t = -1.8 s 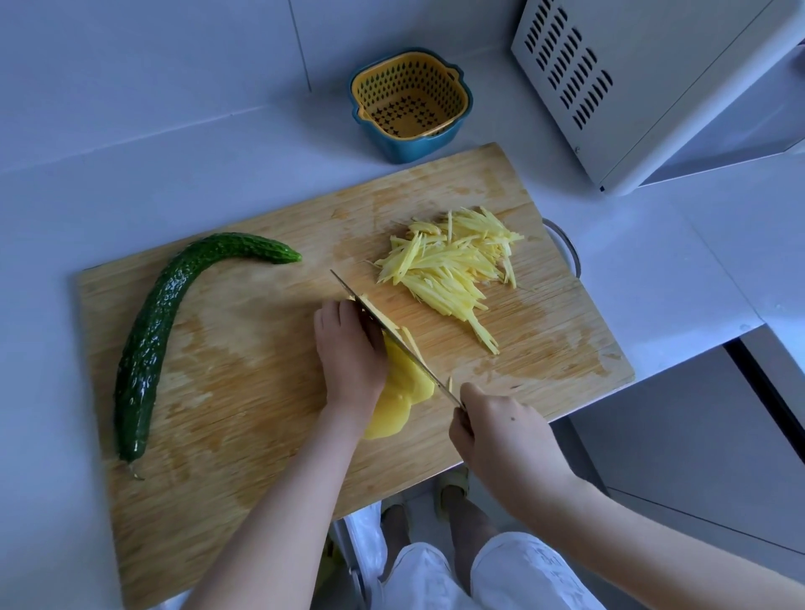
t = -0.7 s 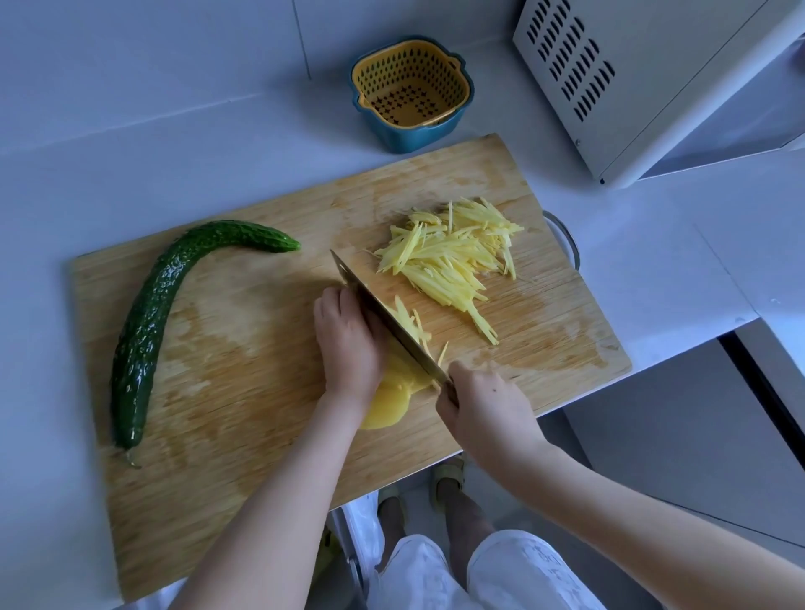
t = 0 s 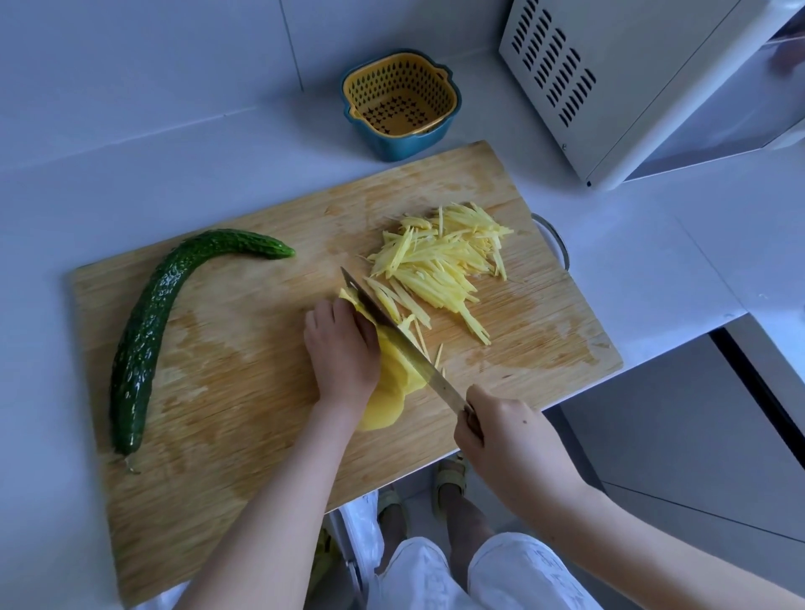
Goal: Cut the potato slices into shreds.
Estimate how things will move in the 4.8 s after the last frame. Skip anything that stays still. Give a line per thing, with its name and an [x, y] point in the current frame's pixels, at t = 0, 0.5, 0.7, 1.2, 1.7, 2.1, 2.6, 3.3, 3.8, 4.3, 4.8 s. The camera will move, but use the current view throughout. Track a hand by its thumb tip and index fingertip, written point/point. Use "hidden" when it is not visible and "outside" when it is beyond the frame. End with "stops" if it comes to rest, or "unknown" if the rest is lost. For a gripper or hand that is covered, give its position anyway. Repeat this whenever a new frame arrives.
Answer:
steel cleaver with wooden handle: [406, 345] [393, 333] [379, 318] [374, 324] [369, 318] [381, 334] [377, 330] [373, 304] [368, 308] [410, 298] [381, 340]
left hand: [353, 314]/[355, 324] [356, 315]/[356, 319] [355, 314]/[353, 317] [352, 324]/[351, 318] [350, 321]/[353, 318] [347, 324]/[351, 319] [347, 329]/[351, 320] [347, 324]/[353, 321] [345, 323]/[350, 320] [339, 323]/[346, 329] [353, 330]/[350, 332]
right hand: [459, 406]/[483, 430] [449, 394]/[468, 414] [431, 375]/[443, 391] [425, 378]/[437, 394] [423, 374]/[435, 394] [435, 390]/[447, 407] [428, 386]/[441, 403] [422, 371]/[437, 391] [418, 372]/[432, 391] [461, 369]/[488, 390] [433, 404]/[449, 429]

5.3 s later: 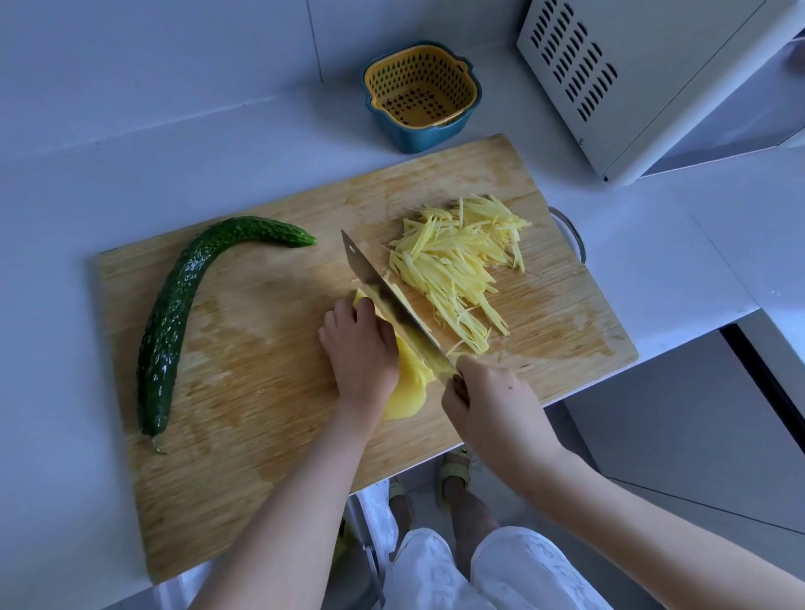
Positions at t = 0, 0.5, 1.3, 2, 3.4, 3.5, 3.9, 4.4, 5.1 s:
steel cleaver with wooden handle: [400, 311] [401, 310] [383, 308] [417, 318] [402, 333] [396, 333] [376, 313] [397, 343] [393, 338]
right hand: [451, 379]/[469, 397] [450, 378]/[467, 397] [434, 367]/[442, 382] [465, 372]/[480, 390] [462, 400]/[486, 424] [455, 396]/[477, 419] [430, 375]/[443, 393] [458, 404]/[476, 429] [453, 399]/[468, 422]

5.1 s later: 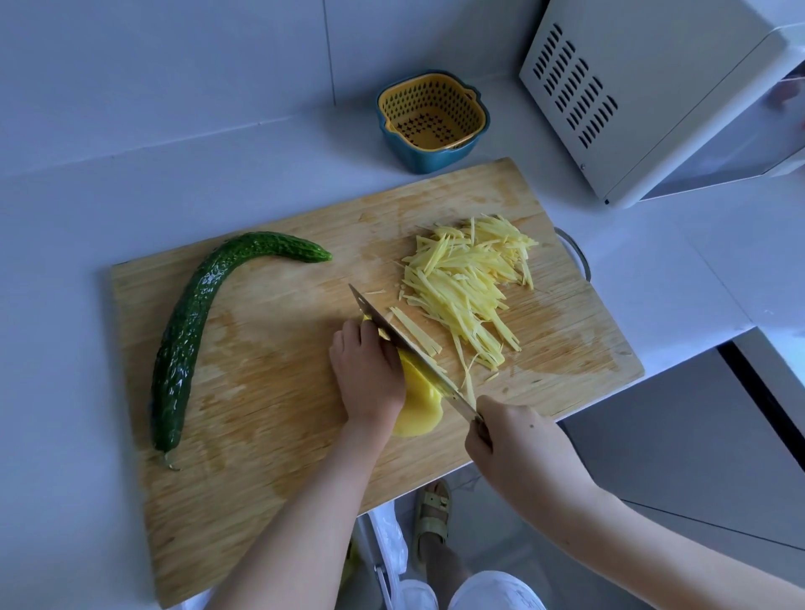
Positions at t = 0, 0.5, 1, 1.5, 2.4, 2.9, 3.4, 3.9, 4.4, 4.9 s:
steel cleaver with wooden handle: [414, 352] [417, 355] [418, 347] [415, 328] [393, 327] [405, 345] [442, 319] [416, 361] [421, 361] [434, 339]
stack of potato slices: [419, 397] [418, 400] [417, 403] [417, 403] [416, 406] [416, 408] [409, 401] [415, 404] [415, 406] [397, 391]
left hand: [378, 340]/[382, 343] [379, 341]/[380, 342] [379, 339]/[380, 344] [373, 337]/[381, 345] [378, 340]/[381, 344] [377, 342]/[378, 344] [366, 341]/[372, 350] [372, 357]/[378, 367] [378, 353]/[380, 363] [374, 328]/[357, 320]
right hand: [473, 413]/[491, 435] [476, 417]/[497, 442] [472, 412]/[495, 437] [463, 395]/[480, 416] [443, 389]/[456, 410] [451, 406]/[464, 427] [486, 388]/[508, 413] [463, 422]/[479, 445] [470, 427]/[492, 454] [480, 407]/[506, 434]

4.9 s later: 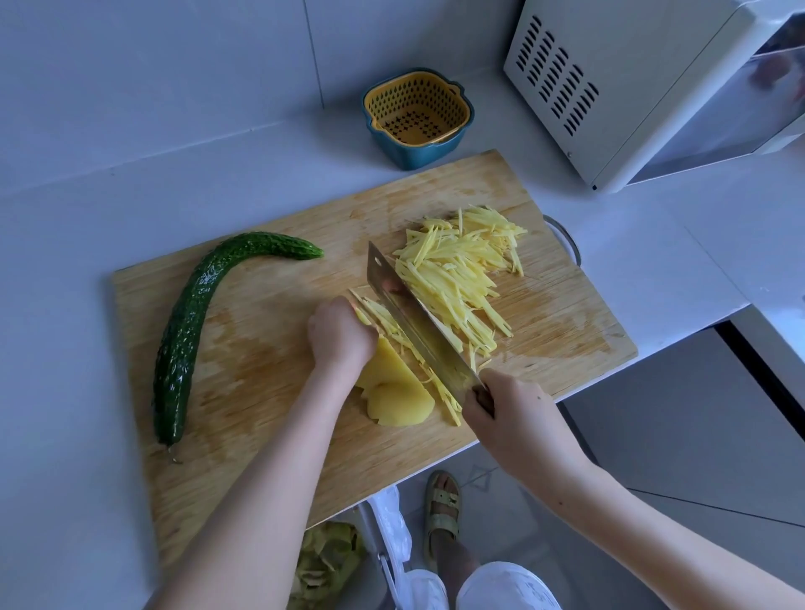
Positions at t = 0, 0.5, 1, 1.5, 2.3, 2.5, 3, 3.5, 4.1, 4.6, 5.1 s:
steel cleaver with wooden handle: [421, 325] [423, 326] [385, 311] [323, 348] [302, 359] [290, 337] [288, 348] [282, 353] [281, 349] [287, 358] [285, 329]
small potato wedge: hidden hidden [322, 355] [308, 372] [315, 386] [316, 387] [314, 390] stops
left hand: [369, 321]/[351, 314] [377, 321]/[369, 324] [331, 346]/[313, 347] [294, 362]/[290, 358] [298, 369]/[308, 372] [294, 370]/[301, 369] [293, 375]/[301, 375] [294, 380]/[300, 380] [292, 384]/[305, 393] [293, 381]/[301, 386] [289, 383]/[290, 374]
right hand: [470, 389]/[494, 412] [471, 390]/[491, 412] [429, 379]/[450, 403] [356, 408]/[369, 432] [349, 418]/[359, 442] [336, 399]/[345, 416] [337, 409]/[347, 430] [331, 414]/[343, 435] [329, 412]/[339, 436] [332, 422]/[342, 444] [329, 393]/[338, 412]

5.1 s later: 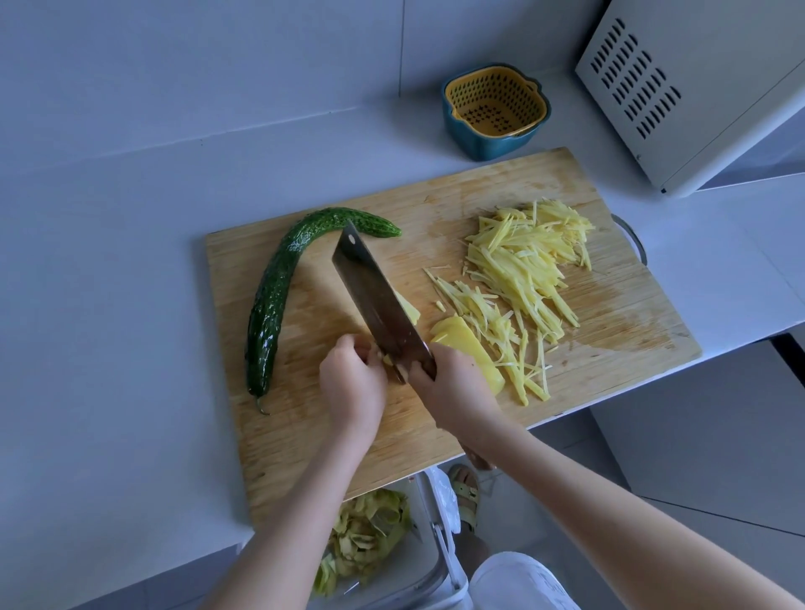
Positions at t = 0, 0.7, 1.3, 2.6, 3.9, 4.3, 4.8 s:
steel cleaver with wooden handle: [377, 297] [487, 211] [525, 201] [515, 315] [521, 230] [574, 242] [628, 224]
stack of potato slices: [467, 351] [467, 351] [467, 351] [488, 361] [595, 305] stops
left hand: [367, 351]/[366, 343] [425, 361]/[407, 328] [424, 263]/[415, 258] [459, 324]/[443, 308] [624, 250]/[582, 200] [550, 210]/[521, 181] [507, 180]/[486, 190]
right hand: [413, 361]/[424, 378] [515, 281]/[520, 299] [555, 267]/[565, 287] [561, 367]/[582, 384] [627, 315]/[628, 283] [640, 311]/[643, 281] [715, 291]/[749, 276]

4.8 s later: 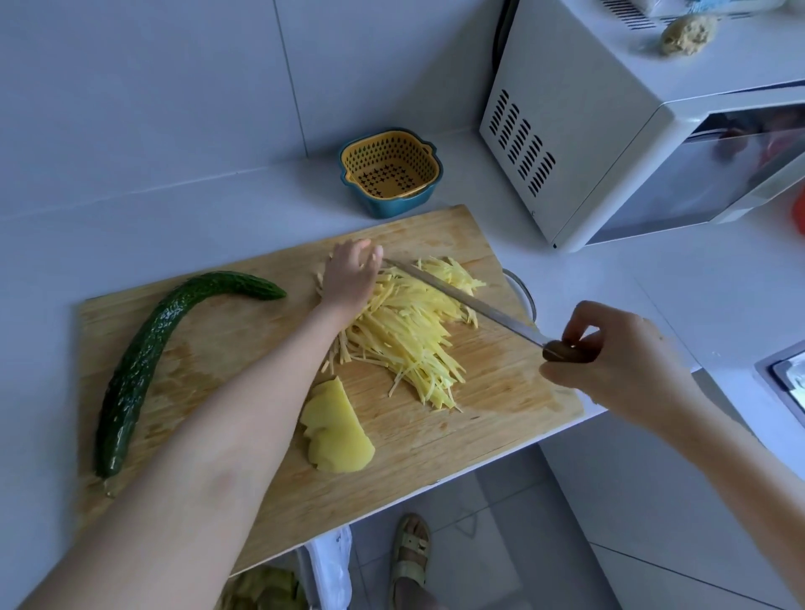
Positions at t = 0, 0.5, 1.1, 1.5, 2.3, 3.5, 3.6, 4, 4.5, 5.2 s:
steel cleaver with wooden handle: [463, 298] [400, 386] [343, 409] [342, 385] [308, 388] [316, 406] [305, 400] [310, 402] [310, 402] [319, 412]
stack of potato slices: [335, 429] [322, 454] [305, 454] [274, 469] [287, 454] [274, 463] [274, 470] [277, 471] [280, 471] [284, 461]
left hand: [381, 244]/[375, 250] [365, 406]/[336, 367] [348, 457]/[300, 395] [306, 408]/[301, 417] [311, 406]/[314, 411] [305, 405]/[312, 408] [305, 409]/[311, 409] [305, 409]/[311, 409] [304, 407]/[310, 407] [300, 419]/[300, 420]
right hand: [543, 365]/[567, 353] [452, 436]/[456, 454] [398, 462]/[415, 474] [393, 429]/[411, 448] [367, 435]/[380, 456] [381, 455]/[395, 478] [365, 447]/[379, 464] [376, 453]/[389, 473] [370, 454]/[381, 473] [381, 462]/[393, 485]

